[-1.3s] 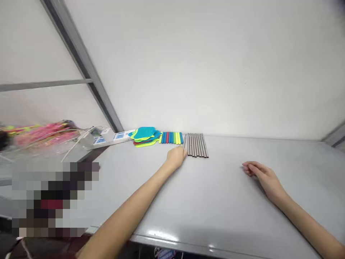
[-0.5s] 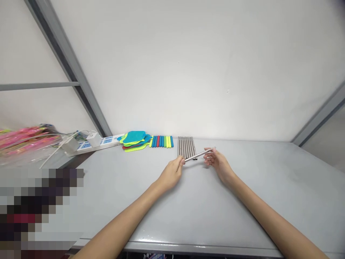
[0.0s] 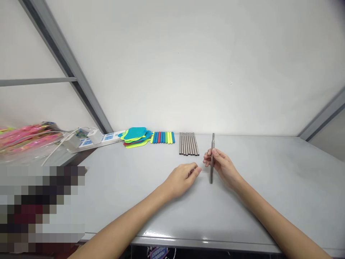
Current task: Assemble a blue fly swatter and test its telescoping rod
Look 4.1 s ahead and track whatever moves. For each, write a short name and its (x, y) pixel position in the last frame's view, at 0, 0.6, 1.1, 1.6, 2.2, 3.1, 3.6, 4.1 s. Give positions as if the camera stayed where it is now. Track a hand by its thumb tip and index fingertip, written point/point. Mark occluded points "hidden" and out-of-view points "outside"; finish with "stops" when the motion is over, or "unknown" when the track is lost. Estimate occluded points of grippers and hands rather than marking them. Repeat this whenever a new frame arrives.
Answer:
metal telescoping rod: (212, 158) (215, 183) (220, 187) (217, 188) (217, 187) (224, 176) (216, 173) (235, 147)
blue mesh swatter head: (135, 132) (135, 132) (135, 132) (137, 133) (138, 136) (165, 136) (185, 145) (186, 146)
left hand: (200, 169)/(195, 178) (196, 166)/(193, 172) (202, 176)/(199, 187) (149, 140)/(150, 136) (135, 141)/(137, 139) (166, 140)/(165, 137) (184, 153)/(189, 146) (187, 155)/(189, 144)
right hand: (213, 149)/(209, 156) (202, 174)/(199, 182) (202, 181)/(199, 187) (201, 180)/(199, 186) (201, 180)/(198, 185) (214, 157)/(214, 153) (214, 158)/(213, 151) (238, 144)/(219, 146)

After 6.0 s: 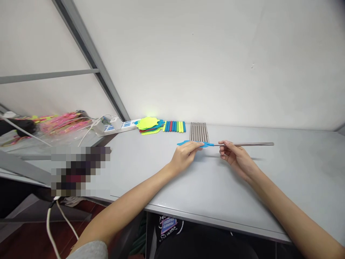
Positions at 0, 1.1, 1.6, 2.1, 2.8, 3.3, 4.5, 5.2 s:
metal telescoping rod: (244, 145) (247, 144) (243, 150) (253, 151) (243, 147) (237, 148) (236, 155) (239, 153)
blue mesh swatter head: (193, 144) (194, 148) (195, 144) (200, 147) (196, 147) (193, 147) (195, 153) (196, 153)
left hand: (198, 148)/(206, 146) (200, 151)/(204, 150) (203, 148)/(207, 145) (195, 141)/(199, 143) (196, 140)/(201, 140) (195, 141)/(198, 140) (197, 145)/(198, 145) (199, 145)/(201, 145)
right hand: (226, 141)/(220, 143) (223, 147)/(218, 146) (224, 143)/(215, 146) (235, 139)/(226, 146) (237, 136)/(232, 139) (262, 141)/(265, 141) (257, 150)/(264, 152) (259, 148)/(267, 151)

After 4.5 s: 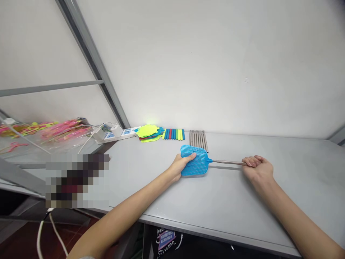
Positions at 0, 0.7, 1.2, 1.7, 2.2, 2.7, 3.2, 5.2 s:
metal telescoping rod: (236, 163) (238, 162) (237, 160) (234, 163) (236, 165) (237, 166) (232, 167) (204, 153)
blue mesh swatter head: (195, 161) (196, 162) (195, 159) (196, 161) (199, 162) (199, 166) (195, 165) (174, 151)
left hand: (197, 153)/(198, 153) (199, 154)/(201, 153) (198, 151)/(200, 150) (200, 154)/(202, 154) (204, 159)/(202, 156) (200, 157)/(200, 160) (197, 155)/(198, 157) unknown
right hand: (255, 158)/(262, 161) (257, 157)/(265, 160) (257, 151)/(259, 151) (244, 159)/(252, 157) (246, 158)/(255, 159) (250, 159)/(259, 163) (243, 163)/(252, 165) (215, 149)/(206, 151)

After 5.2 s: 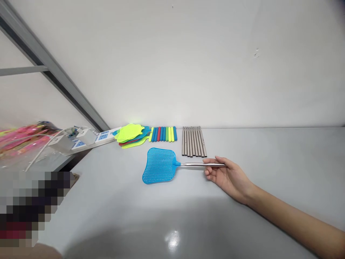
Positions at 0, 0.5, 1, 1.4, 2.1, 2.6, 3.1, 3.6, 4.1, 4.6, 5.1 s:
metal telescoping rod: (203, 165) (203, 167) (201, 165) (207, 165) (209, 166) (218, 182) (217, 181) (222, 177) (221, 180) (220, 185) (219, 186)
blue mesh swatter head: (160, 165) (160, 167) (157, 167) (162, 169) (174, 221) (274, 214) (269, 211) (270, 212) (270, 212) (275, 209) (277, 204)
blue handle grip: (175, 134) (175, 134) (175, 134) (174, 128) (176, 133) (179, 150) (180, 153) (183, 154) (185, 159) (179, 163) (176, 163)
right hand: (216, 158)/(205, 162) (216, 158)/(205, 161) (214, 158)/(204, 160) (211, 161)/(202, 162) (213, 158)/(205, 160) (207, 169)/(202, 181) (207, 169)/(201, 178) (212, 165)/(206, 170) (210, 166)/(204, 174) (206, 172)/(201, 184) (204, 174)/(200, 188)

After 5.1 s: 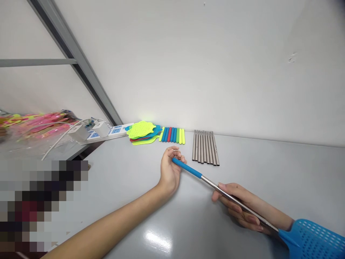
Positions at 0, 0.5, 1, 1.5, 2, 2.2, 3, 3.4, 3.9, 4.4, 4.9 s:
metal telescoping rod: (236, 201) (237, 203) (238, 204) (237, 203) (217, 175) (198, 158) (194, 157) (195, 158) (194, 159) (187, 167) (186, 170)
blue mesh swatter head: (318, 241) (314, 244) (314, 244) (307, 246) (296, 222) (257, 180) (241, 171) (242, 172) (241, 172) (238, 184) (237, 192)
blue handle grip: (187, 168) (190, 165) (199, 173) (200, 170) (184, 154) (169, 150) (166, 150) (170, 152) (169, 153) (162, 161) (161, 161)
left hand: (174, 151)/(179, 150) (198, 159)/(199, 171) (213, 174)/(212, 185) (215, 178)/(219, 191) (194, 155)/(198, 161) (181, 148)/(181, 154) (181, 148)/(179, 154) (186, 152)/(186, 155) (174, 148)/(178, 152) (163, 151)/(159, 162) (163, 149)/(159, 162)
right hand: (219, 185)/(213, 200) (220, 184)/(214, 201) (219, 183)/(218, 203) (220, 182)/(225, 206) (222, 175)/(212, 181) (238, 166)/(226, 163) (239, 161)/(230, 157) (238, 163)/(230, 157) (238, 162)/(230, 158) (235, 170)/(226, 166) (233, 177)/(224, 174)

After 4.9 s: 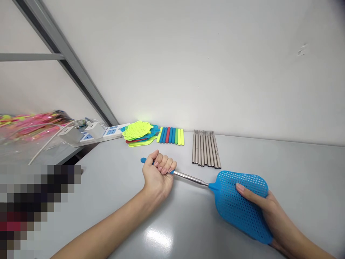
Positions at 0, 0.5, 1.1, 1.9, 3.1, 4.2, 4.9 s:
metal telescoping rod: (185, 176) (185, 181) (187, 170) (184, 176) (186, 180) (186, 174) (188, 169)
blue mesh swatter head: (242, 202) (241, 200) (242, 196) (242, 201) (243, 202) (242, 197) (240, 188)
blue handle grip: (157, 166) (153, 172) (165, 160) (162, 168) (169, 175) (170, 169) (172, 164)
left hand: (160, 152)/(155, 168) (158, 156)/(153, 176) (149, 150)/(153, 152) (154, 157)/(149, 167) (159, 162)/(154, 172) (162, 158)/(161, 163) (162, 155)/(167, 154)
right hand: (237, 184)/(227, 179) (235, 183)/(226, 178) (238, 179)/(229, 173) (237, 181)/(229, 177) (237, 180)/(227, 179) (236, 176)/(224, 175) (236, 175)/(224, 170)

